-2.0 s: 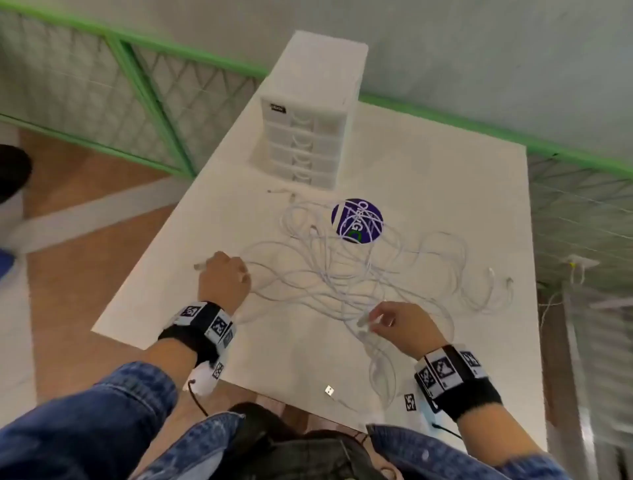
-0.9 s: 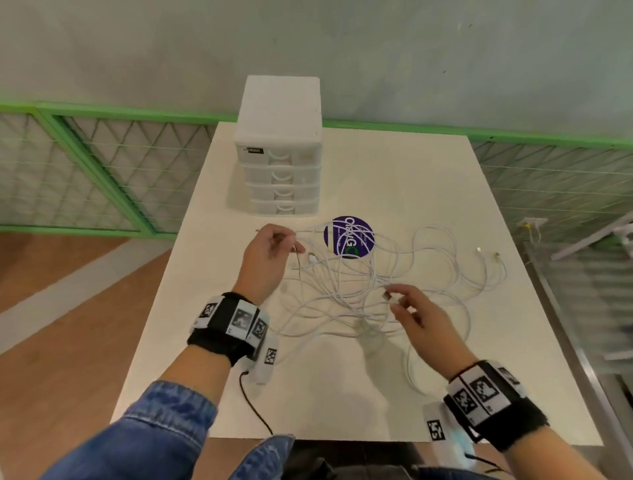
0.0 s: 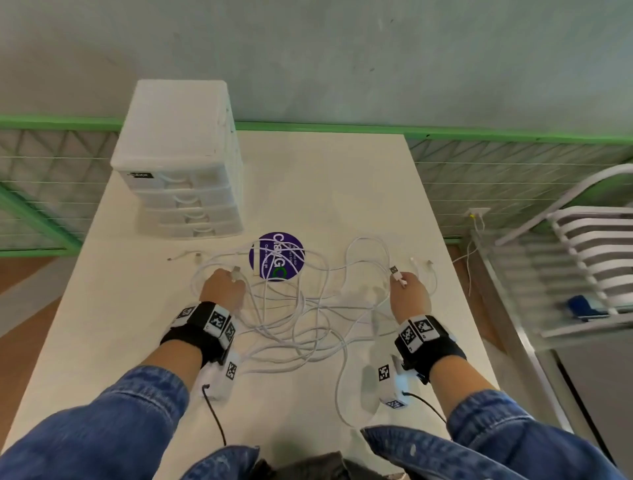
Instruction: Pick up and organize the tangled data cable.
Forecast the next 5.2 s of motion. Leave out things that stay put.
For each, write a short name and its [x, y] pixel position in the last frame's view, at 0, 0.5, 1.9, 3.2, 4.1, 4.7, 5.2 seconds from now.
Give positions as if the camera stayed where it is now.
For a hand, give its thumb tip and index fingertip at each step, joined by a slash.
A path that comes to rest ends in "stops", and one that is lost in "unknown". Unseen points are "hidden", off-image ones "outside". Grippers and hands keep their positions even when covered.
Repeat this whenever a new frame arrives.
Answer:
bunch of white data cables: [302, 307] [312, 308] [312, 296] [296, 283] [303, 216] [300, 227] [277, 227]
left hand: [238, 284]/[230, 284] [248, 269]/[244, 276] [329, 225]/[325, 227] [287, 216]/[298, 250] [206, 100]/[211, 163] [277, 176]/[279, 216] [254, 134]/[270, 166]
right hand: [396, 278]/[395, 279] [431, 286]/[430, 287] [306, 235]/[292, 242] [294, 227]/[291, 241] [318, 252]/[320, 254] [312, 184]/[297, 187] [273, 223]/[266, 224]

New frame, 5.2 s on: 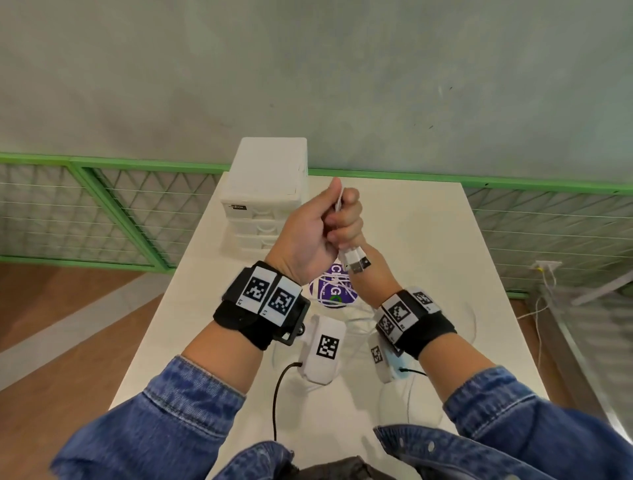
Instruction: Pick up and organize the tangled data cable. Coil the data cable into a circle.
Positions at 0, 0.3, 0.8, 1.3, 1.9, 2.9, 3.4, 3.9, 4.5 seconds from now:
bunch of white data cables: [346, 252] [326, 251] [337, 283] [345, 277] [356, 256] [346, 223] [340, 223] [313, 238] [356, 253]
left hand: [339, 180]/[351, 203] [288, 151]/[306, 167] [338, 229]/[329, 264] [347, 245]/[315, 257] [284, 198]/[262, 225] [342, 228]/[320, 259] [324, 148]/[341, 184] [293, 163]/[299, 181] [361, 217]/[344, 239]
right hand: [340, 251]/[334, 252] [331, 289]/[331, 296] [349, 253]/[345, 260] [357, 281]/[360, 262] [392, 281]/[397, 278] [360, 217]/[347, 218] [345, 270]/[339, 287] [337, 261]/[335, 273] [364, 246]/[359, 254]

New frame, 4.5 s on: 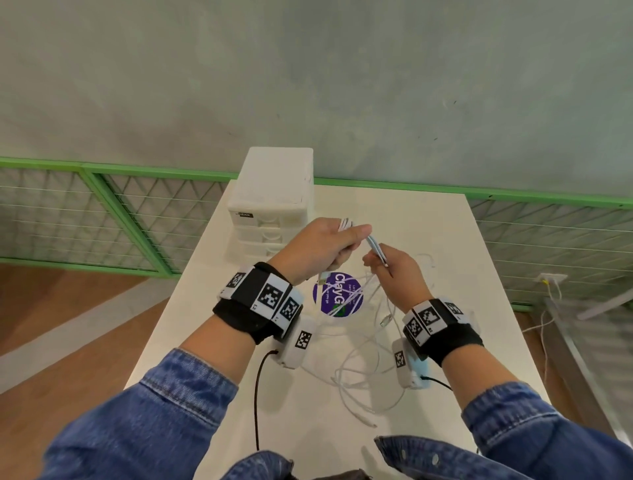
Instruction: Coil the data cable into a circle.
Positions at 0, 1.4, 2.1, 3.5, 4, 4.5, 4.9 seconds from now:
bunch of white data cables: [361, 262] [343, 280] [359, 257] [347, 273] [345, 263] [336, 260] [327, 269]
left hand: [367, 227]/[350, 248] [311, 198]/[301, 223] [375, 223]/[352, 268] [360, 246]/[333, 255] [306, 207]/[284, 227] [265, 193]/[255, 218] [289, 194]/[271, 221]
right hand: [369, 256]/[363, 263] [417, 259]/[425, 244] [377, 239]/[365, 235] [358, 264]/[358, 262] [393, 273]/[385, 280] [440, 309]/[429, 308] [436, 282]/[429, 267]

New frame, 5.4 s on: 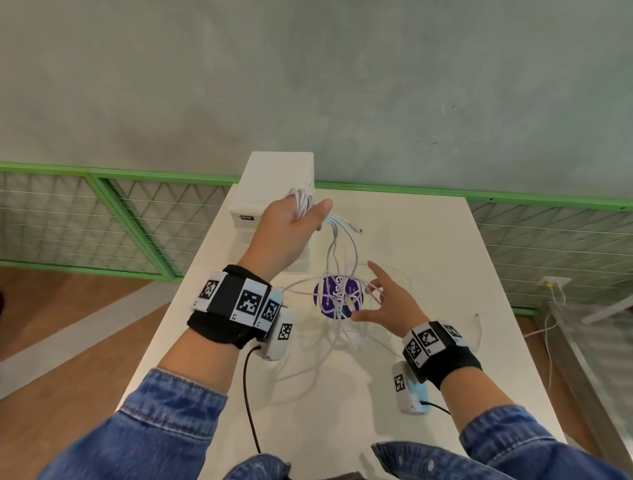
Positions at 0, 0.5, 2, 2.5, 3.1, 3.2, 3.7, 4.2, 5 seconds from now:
bunch of white data cables: [333, 262] [336, 263] [326, 261] [320, 272] [307, 289] [313, 289] [357, 257] [351, 253] [298, 275]
left hand: [326, 198]/[313, 228] [345, 205]/[327, 236] [273, 190]/[260, 219] [320, 207]/[301, 232] [259, 222]/[249, 245] [281, 225]/[265, 248] [352, 245]/[332, 279] [351, 199]/[348, 237] [253, 172]/[277, 201]
right hand: [351, 314]/[367, 263] [347, 310]/[349, 306] [392, 290]/[389, 284] [352, 307]/[350, 265] [363, 282]/[358, 262] [348, 274]/[353, 246] [356, 255]/[341, 248] [337, 277]/[338, 290] [320, 317]/[316, 322]

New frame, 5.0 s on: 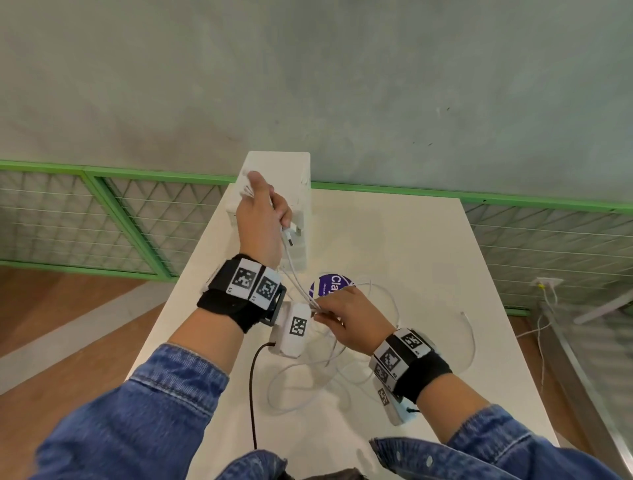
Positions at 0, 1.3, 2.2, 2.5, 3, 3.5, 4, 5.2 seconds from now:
bunch of white data cables: [294, 272] [348, 268] [326, 259] [318, 253] [308, 261] [327, 274] [330, 281] [327, 285]
left hand: [250, 170]/[274, 199] [354, 275]/[336, 284] [269, 227]/[268, 242] [256, 219]/[258, 235] [275, 209]/[276, 232] [305, 238]/[298, 256] [328, 254]/[325, 277] [285, 260]/[285, 273]
right hand: [315, 314]/[312, 319] [359, 271]/[349, 262] [425, 271]/[417, 274] [436, 286]/[428, 294] [436, 297]/[432, 278] [356, 264]/[353, 250] [344, 276]/[337, 271] [351, 276]/[351, 257]

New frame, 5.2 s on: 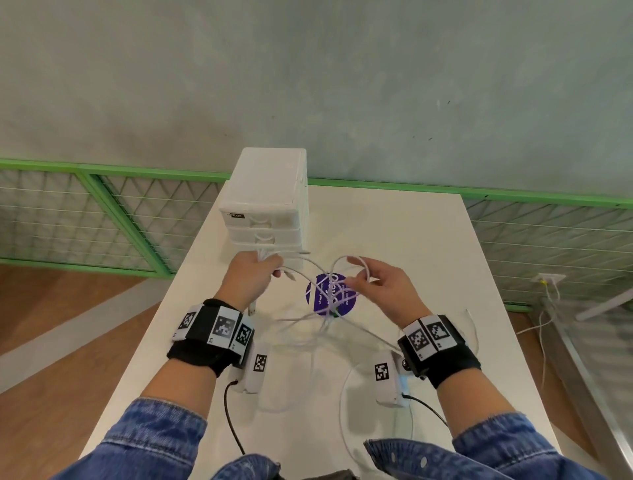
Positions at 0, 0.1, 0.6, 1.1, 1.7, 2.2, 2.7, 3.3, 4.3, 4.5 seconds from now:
bunch of white data cables: [321, 287] [321, 285] [318, 267] [314, 273] [326, 251] [340, 259] [339, 248] [333, 271] [278, 245] [267, 217]
left hand: [279, 261]/[278, 274] [262, 257]/[261, 270] [219, 231]/[217, 245] [295, 224]/[293, 245] [286, 217]/[287, 239] [334, 226]/[330, 251] [335, 241]/[322, 273] [341, 238]/[336, 265] [249, 195]/[258, 209] [292, 210]/[293, 214]
right hand: [346, 278]/[347, 258] [372, 264]/[372, 254] [462, 290]/[466, 285] [370, 272]/[369, 254] [379, 295]/[382, 290] [346, 276]/[350, 226] [361, 242]/[350, 249] [337, 256]/[326, 266] [325, 311]/[310, 297] [307, 299]/[293, 286]

